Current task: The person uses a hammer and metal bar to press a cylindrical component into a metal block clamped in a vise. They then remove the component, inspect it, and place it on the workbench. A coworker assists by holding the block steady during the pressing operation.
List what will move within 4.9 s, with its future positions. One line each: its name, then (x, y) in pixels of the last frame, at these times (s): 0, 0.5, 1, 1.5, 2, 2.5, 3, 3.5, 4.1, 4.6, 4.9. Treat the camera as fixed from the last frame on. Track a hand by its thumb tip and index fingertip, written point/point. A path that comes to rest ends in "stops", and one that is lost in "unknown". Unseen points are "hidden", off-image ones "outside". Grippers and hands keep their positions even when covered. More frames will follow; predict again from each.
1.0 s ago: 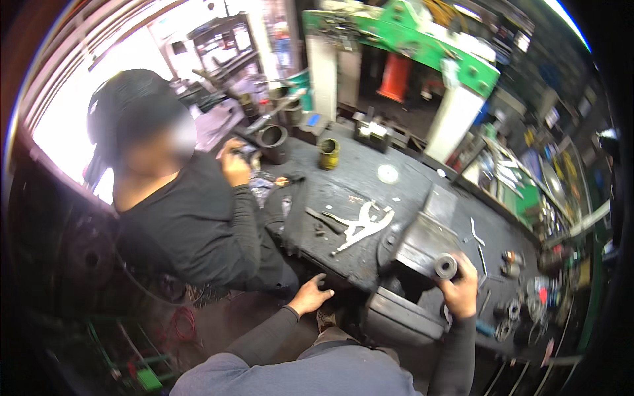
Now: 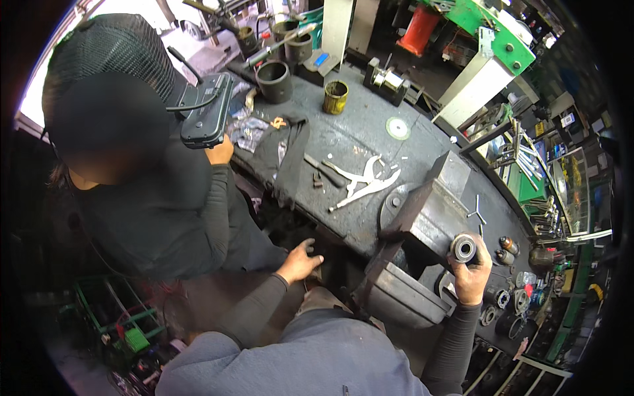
cylindrical metal component with a bore: (464, 249) (463, 237) (463, 235) (469, 270) (469, 279) (451, 246) (438, 312) (451, 303) (488, 306) (491, 325) (481, 311)
flat grey steel bar: hidden hidden hidden hidden hidden (282, 279) (390, 392) (505, 325) (481, 324) (510, 379) (510, 379)
flat dark rusty steel bar: hidden hidden hidden hidden hidden hidden hidden (455, 281) (474, 301) (481, 315) (443, 284)
left hand: (320, 259)/(310, 240) (310, 301)/(295, 289) (302, 296)/(290, 283) (285, 208)/(281, 201) (270, 209)/(264, 203) (268, 292)/(266, 293) (347, 356)/(336, 322) (406, 319)/(422, 297) (413, 301)/(421, 261) (433, 363)/(447, 286) (407, 336)/(432, 276)
right hand: (450, 254)/(460, 243) (450, 245)/(458, 234) (450, 239)/(462, 226) (447, 268)/(468, 254) (440, 285)/(475, 264) (440, 253)/(453, 239) (413, 332)/(421, 308) (429, 311)/(447, 295) (477, 309)/(481, 282) (481, 337)/(477, 290) (456, 320)/(471, 297)

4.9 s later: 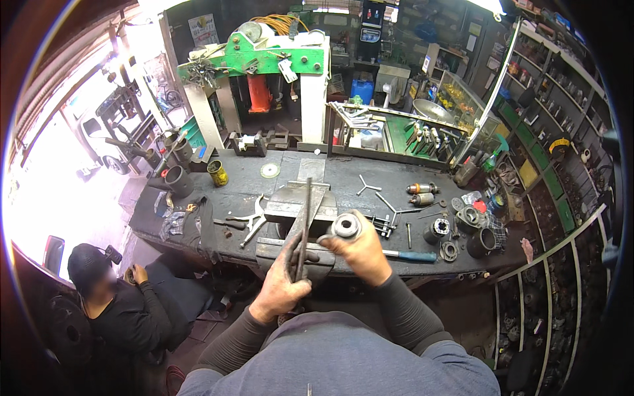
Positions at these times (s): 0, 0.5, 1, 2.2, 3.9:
cylindrical metal component with a bore: (346, 227) (316, 251) (326, 244) (338, 224) (327, 234)
flat grey steel bar: (310, 210) (310, 210) (310, 210) (310, 210) (280, 228)
flat dark rusty steel bar: (304, 231) (323, 254) (349, 249) (351, 235) (345, 236)
left hand: (307, 284)/(295, 232) (304, 302)/(293, 237) (336, 292)/(314, 227) (338, 260)/(326, 215) (256, 252)/(276, 225)
right hand: (319, 242)/(329, 224) (318, 270)/(309, 257) (323, 260)/(324, 230) (350, 224)/(338, 216) (333, 231)/(334, 218)

